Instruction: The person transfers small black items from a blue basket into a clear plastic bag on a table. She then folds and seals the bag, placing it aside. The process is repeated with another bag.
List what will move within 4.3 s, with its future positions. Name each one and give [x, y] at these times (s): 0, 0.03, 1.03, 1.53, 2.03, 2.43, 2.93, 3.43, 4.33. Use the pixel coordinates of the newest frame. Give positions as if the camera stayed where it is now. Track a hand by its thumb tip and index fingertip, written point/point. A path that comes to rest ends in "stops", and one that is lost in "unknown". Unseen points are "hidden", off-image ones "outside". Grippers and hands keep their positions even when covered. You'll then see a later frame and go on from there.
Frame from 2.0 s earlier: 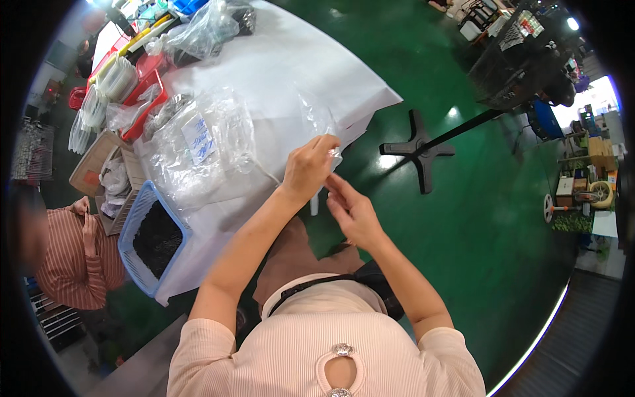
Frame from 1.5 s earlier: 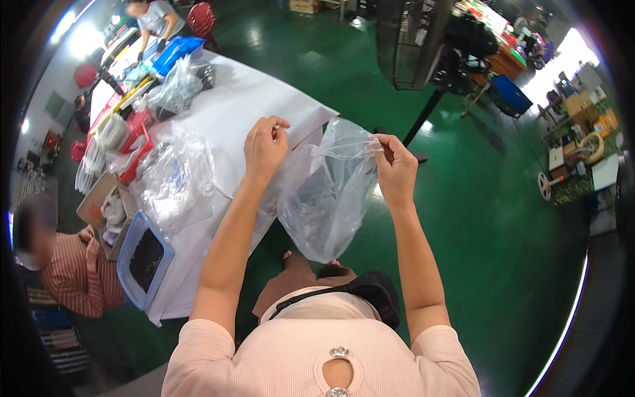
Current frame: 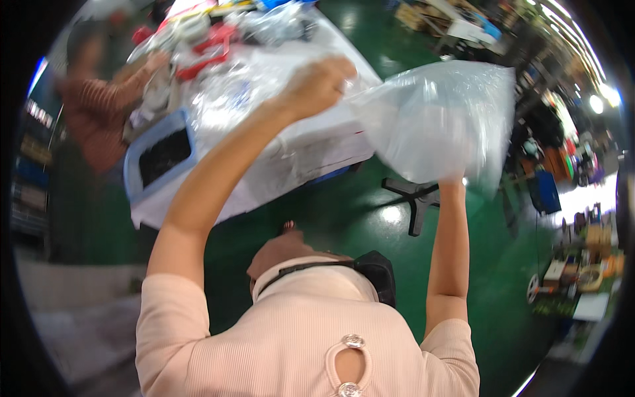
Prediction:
thin clear plastic bag: [437, 121] [410, 118] [213, 143] [225, 118] [230, 114] [234, 89] [277, 54] [310, 69] [373, 64]
blue plastic basket: [162, 157] [162, 157] [162, 157] [162, 157] [162, 157] [167, 162] [168, 160] [202, 119] [310, 55]
pile of small black items: [165, 157] [165, 157] [165, 157] [165, 157] [165, 157] [168, 162] [172, 157] [206, 115] [308, 59]
left hand: [336, 88]/[344, 85] [327, 103]/[333, 99] [192, 169]/[196, 141] [198, 130]/[195, 109] [214, 161]/[209, 163] [177, 178]/[180, 184] [180, 191]/[177, 192] [198, 160]/[194, 159] [304, 72]/[302, 72]
right hand: [422, 137]/[425, 130] [409, 137]/[412, 129] [253, 139]/[242, 139] [217, 109]/[205, 102] [237, 71]/[234, 70] [243, 47]/[241, 48] [299, 13]/[300, 16] [332, 48]/[335, 50] [398, 48]/[401, 49]

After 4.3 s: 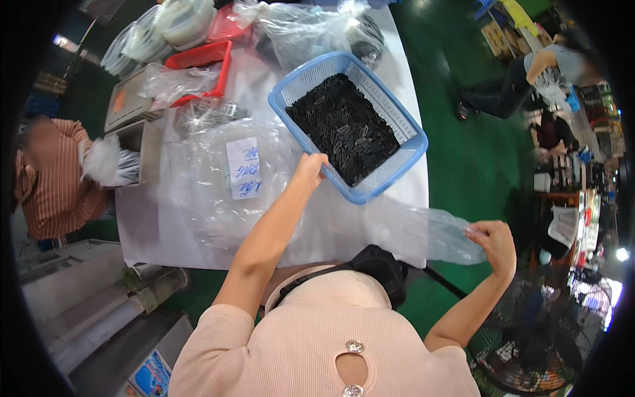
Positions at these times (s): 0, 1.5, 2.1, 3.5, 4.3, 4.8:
thin clear plastic bag: [422, 233] [364, 223] [366, 207] [363, 217] [342, 231] [340, 233]
blue plastic basket: [347, 125] [347, 128] [347, 128] [342, 121] [325, 126] [320, 144]
pile of small black items: [343, 128] [344, 126] [344, 126] [342, 123] [340, 147] [336, 239]
left hand: [326, 162]/[325, 153] [325, 189]/[332, 184] [323, 166]/[320, 164] [319, 178]/[316, 179] [306, 186]/[301, 190] [303, 195]/[299, 182]
right hand: [469, 236]/[472, 232] [408, 177]/[402, 175] [419, 167]/[415, 159] [412, 182]/[411, 163] [404, 189]/[408, 158] [396, 195]/[401, 165]

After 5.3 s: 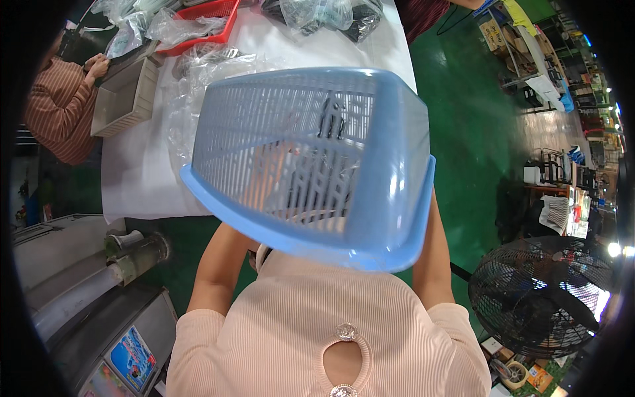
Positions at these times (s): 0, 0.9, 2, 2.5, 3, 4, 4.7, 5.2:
thin clear plastic bag: [322, 194] [334, 177] [335, 140] [322, 133] [312, 147] stops
blue plastic basket: [313, 167] [448, 70] [318, 49] [320, 54] [304, 45] stops
pile of small black items: [319, 189] [325, 183] [326, 140] [314, 138] [303, 150] stops
labeled pack of clear bags: [193, 109] [193, 109] [193, 109] [193, 109] [211, 112] [203, 117] [198, 109] [185, 99]
large flat clear plastic bag: hidden hidden hidden hidden hidden hidden [242, 141] [244, 108]
left hand: [290, 142]/[289, 133] [295, 132]/[298, 137] [289, 158]/[292, 160] [298, 144]/[295, 148] [249, 131]/[235, 113] [229, 152]/[224, 122] [228, 149]/[218, 124] [195, 129]/[198, 111]
right hand: [397, 149]/[414, 118] [418, 155]/[430, 139] [388, 59]/[390, 56] [380, 58]/[395, 53] [261, 105]/[262, 105] [265, 151]/[273, 130] [291, 160]/[287, 153] [240, 129]/[252, 132]

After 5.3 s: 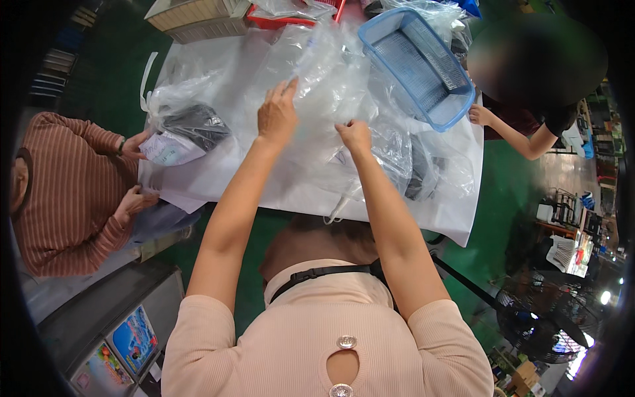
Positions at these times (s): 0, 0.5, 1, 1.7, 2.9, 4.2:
labeled pack of clear bags: [298, 74] [302, 69] [307, 67] [298, 86] [365, 129] [304, 94]
large flat clear plastic bag: [339, 104] [356, 118] [339, 118] [419, 137] [491, 214] [444, 145]
left hand: [287, 101]/[295, 81] [299, 105]/[302, 84] [277, 95]/[281, 69] [332, 122]/[323, 100] [465, 204]/[461, 205] [289, 82]/[287, 82]
right hand: [336, 126]/[346, 130] [401, 113]/[401, 106] [369, 106]/[369, 111] [481, 143]/[475, 135] [529, 211]/[519, 207] [497, 123]/[489, 123]

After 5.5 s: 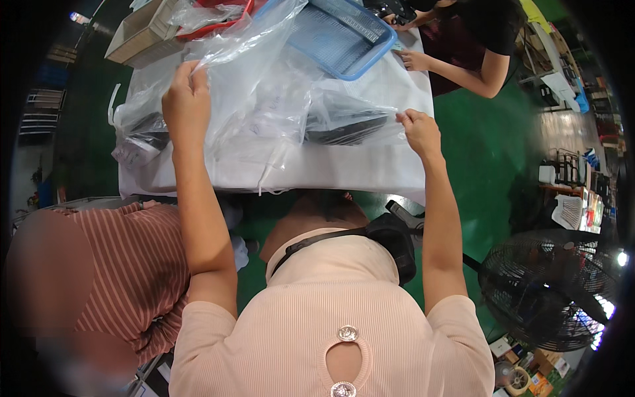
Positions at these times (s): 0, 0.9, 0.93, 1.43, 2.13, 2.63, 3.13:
thin clear plastic bag: [352, 121] [384, 136] [382, 135] [368, 135] [389, 143] [406, 143] [434, 143]
pile of small black items: [342, 127] [380, 134] [375, 135] [361, 138] [380, 139] [393, 140] [415, 138]
large flat clear plastic bag: [248, 69] [341, 65] [343, 65] [293, 73] [301, 74] [291, 85] [305, 69]
left hand: [201, 70]/[200, 64] [384, 111]/[377, 108] [384, 112]/[378, 109] [293, 83]/[287, 77] [293, 104]/[298, 97] [274, 111]/[282, 85] [294, 117]/[311, 78]
right hand: [397, 116]/[400, 122] [392, 144]/[418, 113] [386, 143]/[412, 111] [389, 129]/[385, 129] [405, 133]/[404, 137] [423, 134]/[417, 133] [464, 127]/[451, 128]

